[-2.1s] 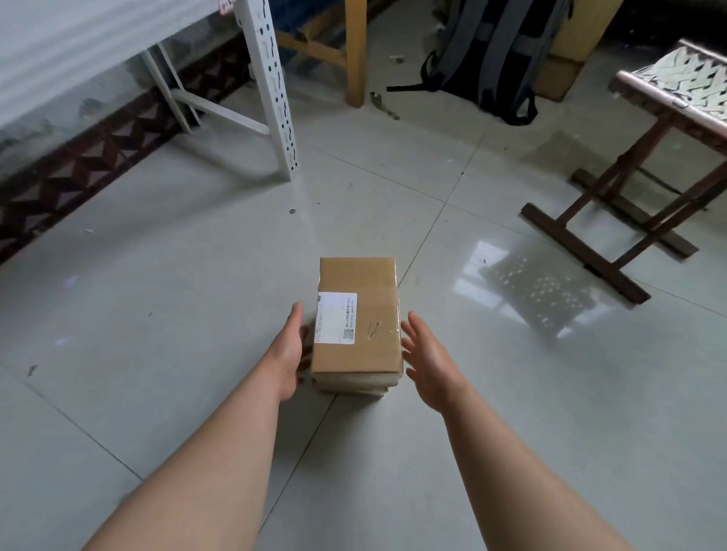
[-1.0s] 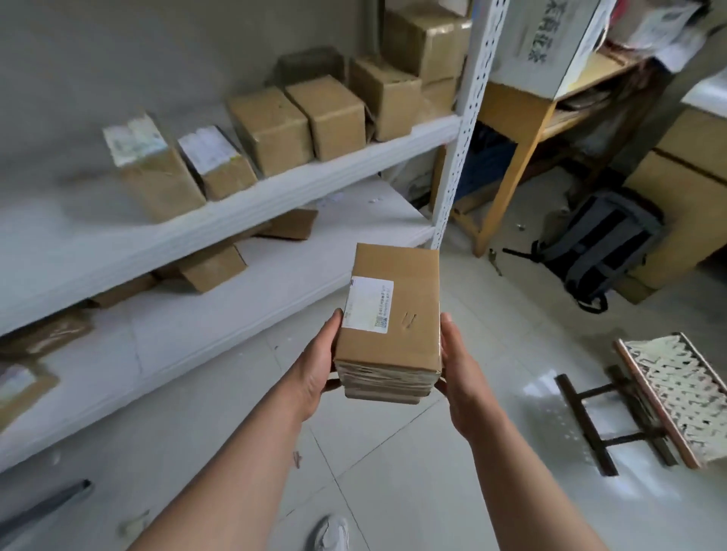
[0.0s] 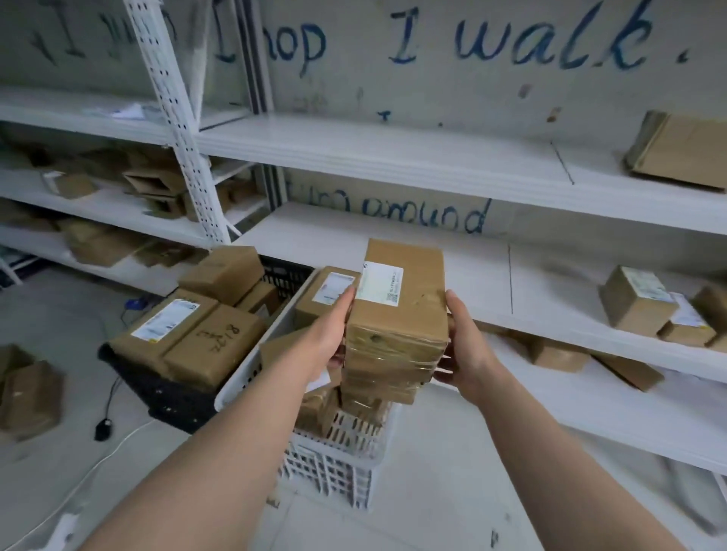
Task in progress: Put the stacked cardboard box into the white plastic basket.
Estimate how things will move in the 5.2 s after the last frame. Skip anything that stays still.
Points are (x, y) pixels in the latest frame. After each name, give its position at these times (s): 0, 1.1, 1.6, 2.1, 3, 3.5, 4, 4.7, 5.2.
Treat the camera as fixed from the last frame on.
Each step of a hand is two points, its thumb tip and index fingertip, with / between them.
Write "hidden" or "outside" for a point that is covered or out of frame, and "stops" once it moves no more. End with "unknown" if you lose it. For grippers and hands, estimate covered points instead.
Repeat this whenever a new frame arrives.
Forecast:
taped cardboard box with wraparound label: (398, 298) (328, 236) (328, 240) stops
plain brown cardboard box: (384, 384) (314, 275) (307, 278) stops
flat cardboard box with blue-striped label: (298, 361) (298, 361) (298, 361) (298, 361) (305, 368) (308, 392) (324, 399) (334, 388) (338, 395)
small cardboard box with pale green label: hidden hidden hidden hidden hidden (296, 341) (296, 341) (295, 358) (312, 361)
left hand: (352, 285)/(371, 308) (307, 231)/(321, 245) (301, 235)/(315, 253) (291, 248)/(305, 274) (279, 332)/(287, 336) (288, 344)/(298, 338) (293, 369)/(301, 363) (286, 372)/(293, 376) (291, 374)/(303, 371)
right hand: (445, 294)/(412, 324) (347, 227)/(346, 258) (352, 240)/(341, 258) (360, 263)/(348, 283) (333, 354)/(337, 370) (329, 359)/(340, 381) (362, 380)/(359, 377) (332, 419)/(359, 356) (342, 423)/(359, 357)

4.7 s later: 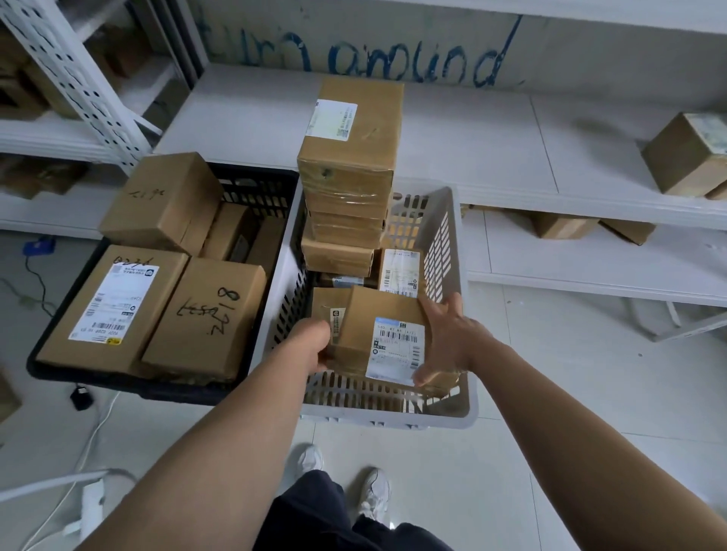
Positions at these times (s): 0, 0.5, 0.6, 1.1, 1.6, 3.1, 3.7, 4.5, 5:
flat cardboard box with blue-striped label: (392, 339) (400, 345) (397, 349) (390, 361) (394, 360) (389, 379) (389, 381) (391, 378) (384, 374)
small cardboard box with pale green label: (331, 312) (342, 304) (342, 303) (340, 295) stops
left hand: (325, 333)/(334, 335) (327, 330)/(339, 321) (323, 330)/(336, 321) (350, 329)/(354, 334) (350, 337)/(355, 332) (337, 341)/(345, 332) (349, 351)/(350, 351) (350, 353)/(357, 358) (348, 361)/(356, 356)
right hand: (415, 386)/(418, 295) (427, 386)/(416, 296) (425, 391)/(412, 300) (422, 398)/(400, 315) (415, 395)/(403, 319) (356, 344)/(378, 349) (357, 346)/(377, 350) (369, 345)/(380, 351) (388, 358)/(388, 356)

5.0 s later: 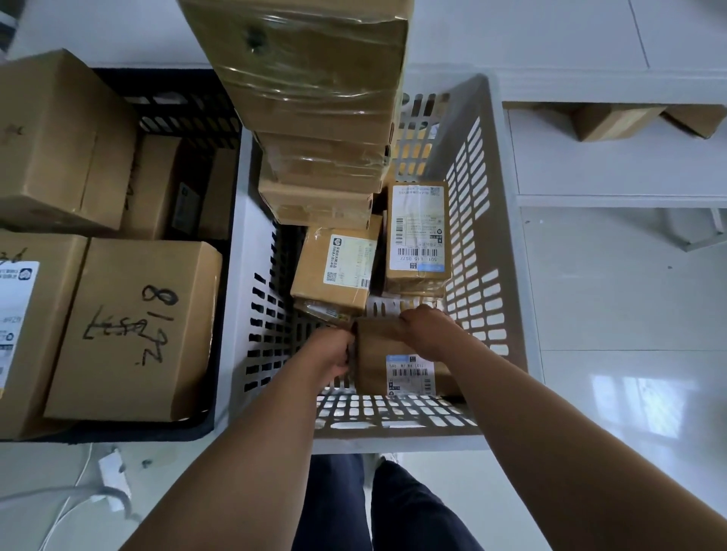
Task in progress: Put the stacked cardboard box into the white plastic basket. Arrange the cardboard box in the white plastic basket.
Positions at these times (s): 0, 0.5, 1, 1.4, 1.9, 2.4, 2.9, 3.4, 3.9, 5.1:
taped cardboard box with wraparound label: (304, 28) (304, 28) (304, 28) outside (406, 237) (375, 322) (358, 329) (362, 339) (353, 343) (350, 341)
flat cardboard box with blue-striped label: (403, 359) (419, 376) stops
small cardboard box with long white label: (417, 233) (417, 233) (417, 233) (417, 233) (417, 233) (417, 233) (417, 233) (417, 233) (430, 231) (431, 225)
left hand: (355, 343)/(365, 337) (313, 297)/(314, 297) outside/(231, 46) outside (309, 334)/(324, 146) (311, 394)/(327, 252) (315, 372)/(303, 262) (342, 380)/(335, 269) (342, 386)/(351, 284) (340, 386)/(355, 283)
right hand: (405, 331)/(404, 326) (399, 289)/(395, 303) outside/(411, 57) outside/(402, 50) (516, 269)/(519, 182) (462, 313)/(448, 322) (445, 317)/(434, 319) (435, 279)/(424, 290) (432, 268)/(416, 268) (447, 235)/(426, 237)

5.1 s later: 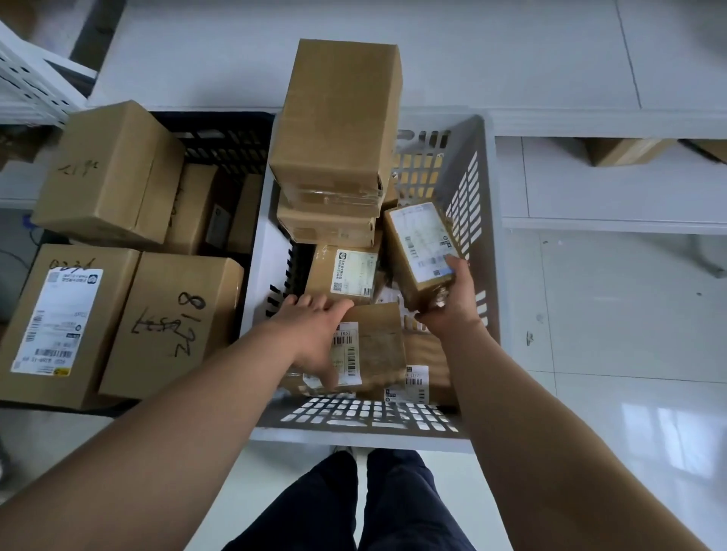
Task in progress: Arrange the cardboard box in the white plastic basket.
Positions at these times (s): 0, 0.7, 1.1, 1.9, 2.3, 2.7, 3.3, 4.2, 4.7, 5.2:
taped cardboard box with wraparound label: (352, 349) (347, 350) (349, 355) (338, 298) (309, 273) (328, 273) (338, 271) (340, 272) (342, 271) (345, 281)
small cardboard box with long white label: (423, 250) (413, 299) (411, 303) (432, 289) (414, 331) (360, 393) (320, 373) stops
left hand: (336, 387)/(356, 297) (320, 393)/(344, 301) (315, 401)/(344, 312) (320, 324)/(316, 233) (292, 294)/(275, 212) (302, 307)/(289, 217) (306, 310)/(302, 221) (312, 305)/(312, 212) (316, 303)/(314, 215) (322, 313)/(323, 222)
right hand: (441, 258)/(423, 259) (434, 281)/(429, 293) (435, 286)/(428, 297) (463, 262)/(439, 299) (435, 300)/(437, 326) (372, 359)/(400, 370) (343, 342)/(352, 361) (319, 351)/(386, 344) (309, 366)/(360, 318) (363, 380)/(383, 339)

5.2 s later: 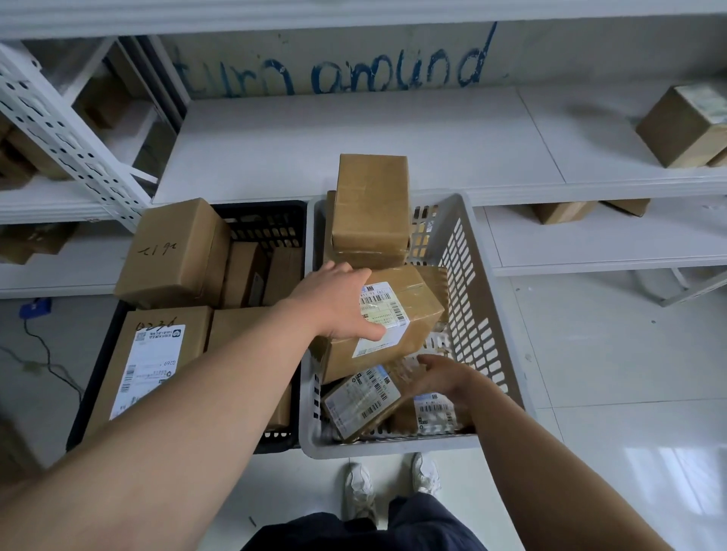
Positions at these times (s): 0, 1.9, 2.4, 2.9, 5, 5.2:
taped cardboard box with wraparound label: (377, 320) (460, 376) (457, 383) stops
small cardboard box with long white label: (368, 400) (404, 385) stops
small narrow cardboard box with white label: (435, 286) (435, 286) (431, 294) (427, 300) (451, 277) (443, 276)
left hand: (383, 332)/(370, 270) (425, 323)/(427, 322) unknown
right hand: (406, 398)/(413, 367) (485, 317)/(472, 316) unknown

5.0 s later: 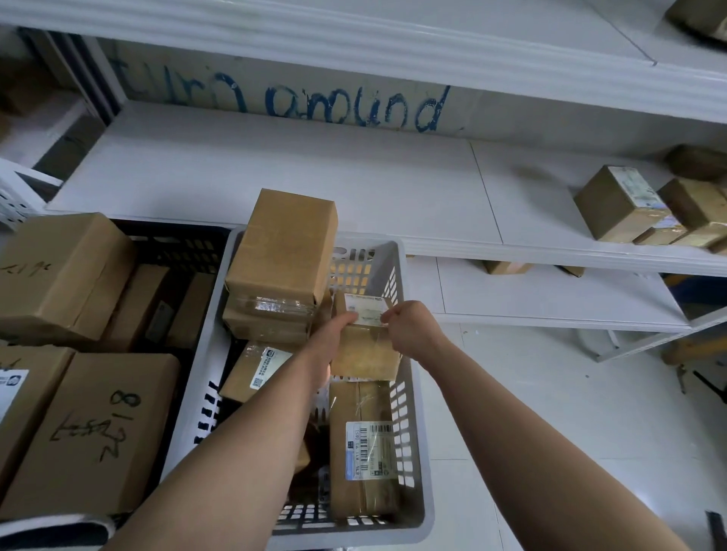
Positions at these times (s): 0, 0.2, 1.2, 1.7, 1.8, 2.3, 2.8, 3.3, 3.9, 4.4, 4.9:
taped cardboard box with wraparound label: (363, 449) (363, 449) (363, 449) (363, 449) (363, 449) (363, 449) (366, 433) (355, 383) stops
small narrow cardboard box with white label: (366, 336) (361, 332) (356, 325) (355, 310) stops
right hand: (393, 323)/(384, 324) (382, 337)/(382, 337) (361, 348)/(361, 346) (366, 339)/(368, 333) (364, 337)/(368, 337) (321, 371)/(343, 376) (346, 367)/(365, 371) (355, 334)/(361, 335) (352, 331)/(361, 340) (356, 337)/(361, 336) (374, 344)/(374, 339)

